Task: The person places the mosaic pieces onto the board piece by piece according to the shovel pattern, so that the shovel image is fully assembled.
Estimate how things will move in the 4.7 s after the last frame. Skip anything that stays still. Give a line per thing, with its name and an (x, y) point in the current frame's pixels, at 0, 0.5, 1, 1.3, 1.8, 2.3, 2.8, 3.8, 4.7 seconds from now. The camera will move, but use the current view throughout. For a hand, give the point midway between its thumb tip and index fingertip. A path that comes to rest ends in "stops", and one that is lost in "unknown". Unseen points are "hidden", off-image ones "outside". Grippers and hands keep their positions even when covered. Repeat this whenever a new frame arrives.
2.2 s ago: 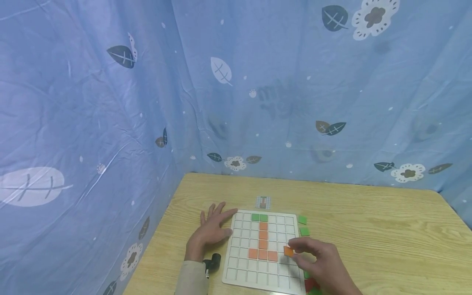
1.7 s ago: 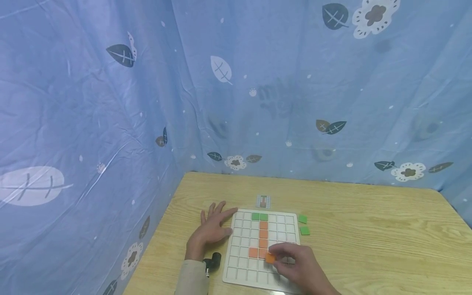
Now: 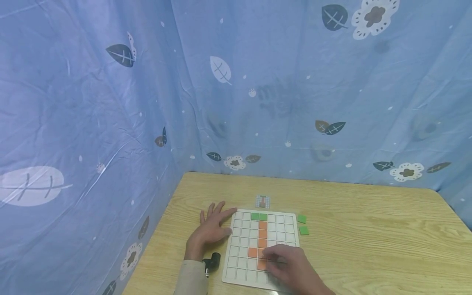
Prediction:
green square tile: (304, 231) (304, 231) (304, 231) (304, 231) (304, 231) (304, 231) (303, 230) (300, 214) (276, 214)
right hand: (266, 263) (289, 243) (307, 225) (309, 225) (307, 227) (307, 230) (307, 230) (303, 215) (280, 214)

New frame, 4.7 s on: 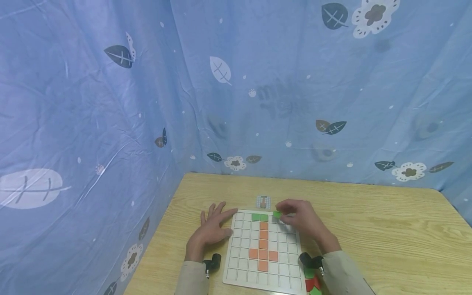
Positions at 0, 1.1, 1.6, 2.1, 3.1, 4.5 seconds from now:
green square tile: (303, 219) (303, 219) (303, 219) (303, 219) (304, 219) (274, 269)
right hand: (280, 215) (275, 217) (287, 216) (306, 218) (306, 219) (278, 270)

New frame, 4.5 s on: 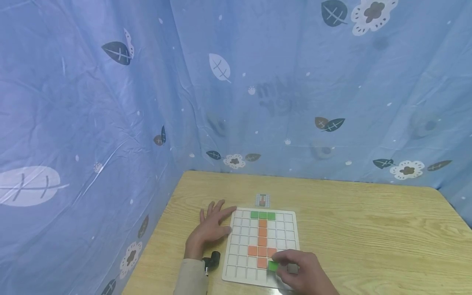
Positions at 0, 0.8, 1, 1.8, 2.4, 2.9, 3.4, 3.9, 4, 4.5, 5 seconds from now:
green square tile: (273, 266) (263, 275) stops
red quarter-circle tile: (316, 279) (316, 279) (316, 279) hidden hidden (315, 278) (318, 277) (329, 275) (328, 275) (323, 276) (314, 275)
right hand: (276, 268) (265, 277) (264, 277) (274, 275) (312, 280) (314, 279) (319, 278) (332, 280) (330, 283) (323, 277) (318, 280)

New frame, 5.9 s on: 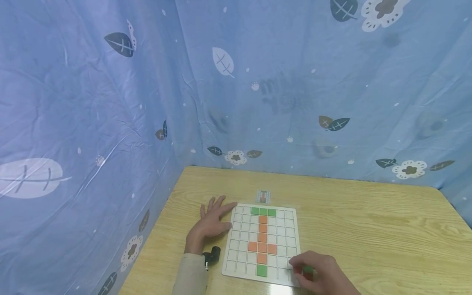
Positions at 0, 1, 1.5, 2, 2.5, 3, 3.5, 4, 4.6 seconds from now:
red quarter-circle tile: (298, 269) (271, 271) stops
right hand: (294, 273) (268, 274) (268, 273) (269, 275) (268, 273) (268, 272) (267, 272) (266, 271) (279, 269)

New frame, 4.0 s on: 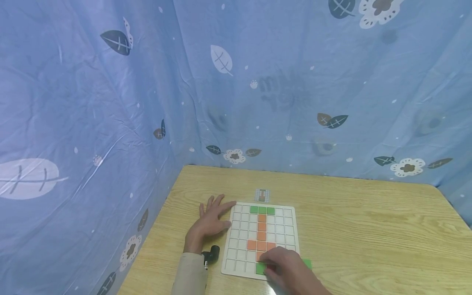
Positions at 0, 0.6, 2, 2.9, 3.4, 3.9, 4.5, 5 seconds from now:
green square tile: (308, 263) (308, 263) (308, 263) (308, 263) (307, 262) (309, 259) (298, 252) (284, 253)
right hand: (265, 269) (278, 267) (318, 264) (311, 266) (309, 266) (311, 262) (302, 255) (288, 256)

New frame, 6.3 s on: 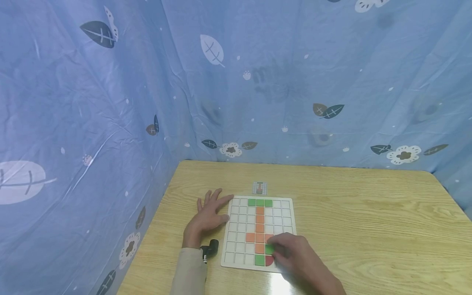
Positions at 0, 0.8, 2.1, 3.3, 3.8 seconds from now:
green square tile: hidden hidden (314, 271) (320, 263) (307, 253)
right hand: (273, 253) (296, 256) (317, 274) (324, 267) (311, 256)

